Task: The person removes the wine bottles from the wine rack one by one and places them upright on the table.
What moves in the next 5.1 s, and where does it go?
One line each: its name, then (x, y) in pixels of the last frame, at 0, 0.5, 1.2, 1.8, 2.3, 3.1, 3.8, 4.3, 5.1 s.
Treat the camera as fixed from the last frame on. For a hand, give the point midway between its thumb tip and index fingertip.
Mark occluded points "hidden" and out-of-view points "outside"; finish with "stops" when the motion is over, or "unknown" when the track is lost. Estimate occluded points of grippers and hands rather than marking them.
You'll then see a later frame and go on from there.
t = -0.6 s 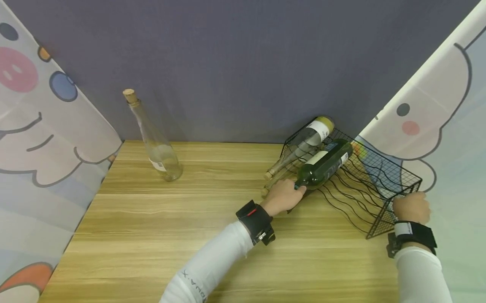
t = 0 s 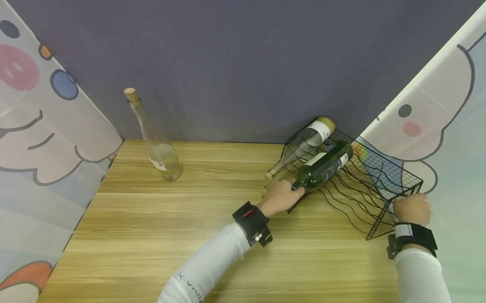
green wine bottle: (320, 168) (320, 168) (319, 169) (318, 165) (314, 163) (296, 154) (273, 147) (251, 142) (234, 152)
left hand: (298, 198) (300, 197) (297, 198) (292, 193) (288, 190) (271, 185) (246, 175) (227, 170) (214, 176)

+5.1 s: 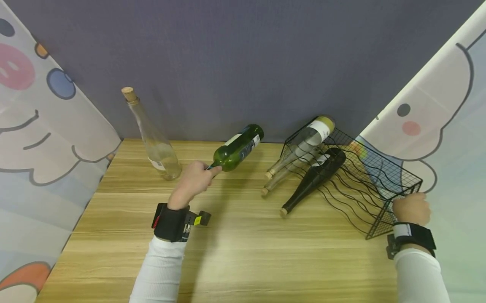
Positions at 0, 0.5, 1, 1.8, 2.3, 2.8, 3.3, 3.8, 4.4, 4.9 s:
green wine bottle: (233, 151) (230, 159) (229, 164) (229, 166) (229, 163) (226, 156) (223, 162) (223, 167) (224, 164) (224, 161)
left hand: (213, 176) (211, 183) (210, 185) (211, 189) (210, 175) (200, 158) (185, 156) (179, 161) (192, 162) (229, 171)

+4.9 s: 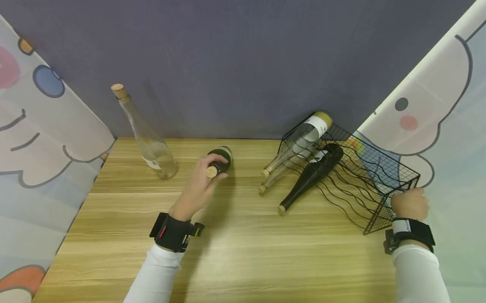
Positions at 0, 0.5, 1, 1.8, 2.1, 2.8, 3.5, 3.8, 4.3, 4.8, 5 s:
green wine bottle: (219, 160) (227, 161) (225, 159) (224, 162) (223, 161) (220, 160) (220, 169) (220, 171) stops
left hand: (225, 170) (238, 187) (235, 179) (231, 171) (231, 168) (222, 153) (219, 151) (219, 148) (218, 148) (221, 147) (221, 151)

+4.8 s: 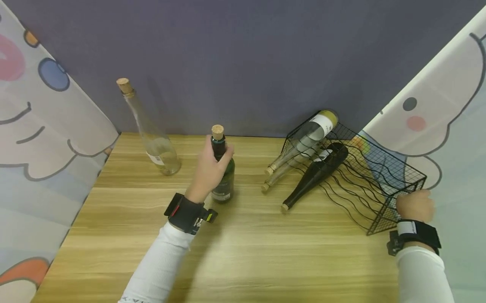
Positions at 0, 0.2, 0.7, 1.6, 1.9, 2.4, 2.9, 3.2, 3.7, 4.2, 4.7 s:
green wine bottle: (222, 172) (223, 172) (223, 172) (219, 171) (215, 170) (206, 168) (195, 165) (186, 164) (168, 162) (154, 163) (144, 163)
left hand: (226, 144) (226, 149) (224, 152) (220, 151) (216, 150) (206, 147) (190, 142) (179, 141) (158, 138) (139, 138) (128, 136)

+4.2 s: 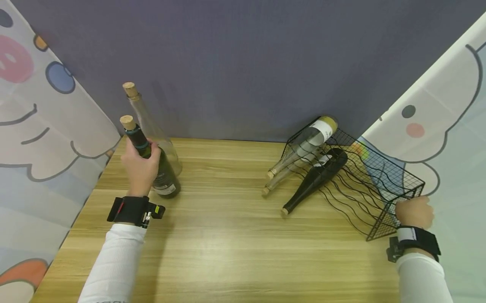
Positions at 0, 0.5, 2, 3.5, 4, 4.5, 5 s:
green wine bottle: (157, 165) (148, 165) (141, 164) stops
left hand: (143, 140) (132, 138) (85, 103) (269, 120) (288, 146) (286, 162) (285, 163)

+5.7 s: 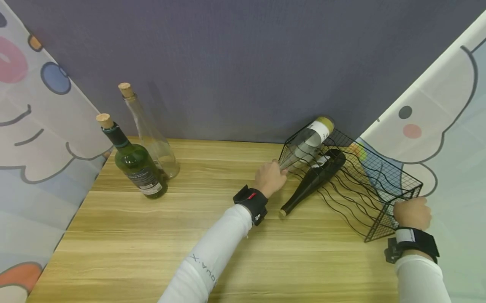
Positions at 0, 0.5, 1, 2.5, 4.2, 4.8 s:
clear bottle with white and gold label: (304, 144) (303, 144) (299, 147) (291, 155) stops
left hand: (283, 168) (282, 168) (277, 172) (272, 189) (268, 194) (265, 195)

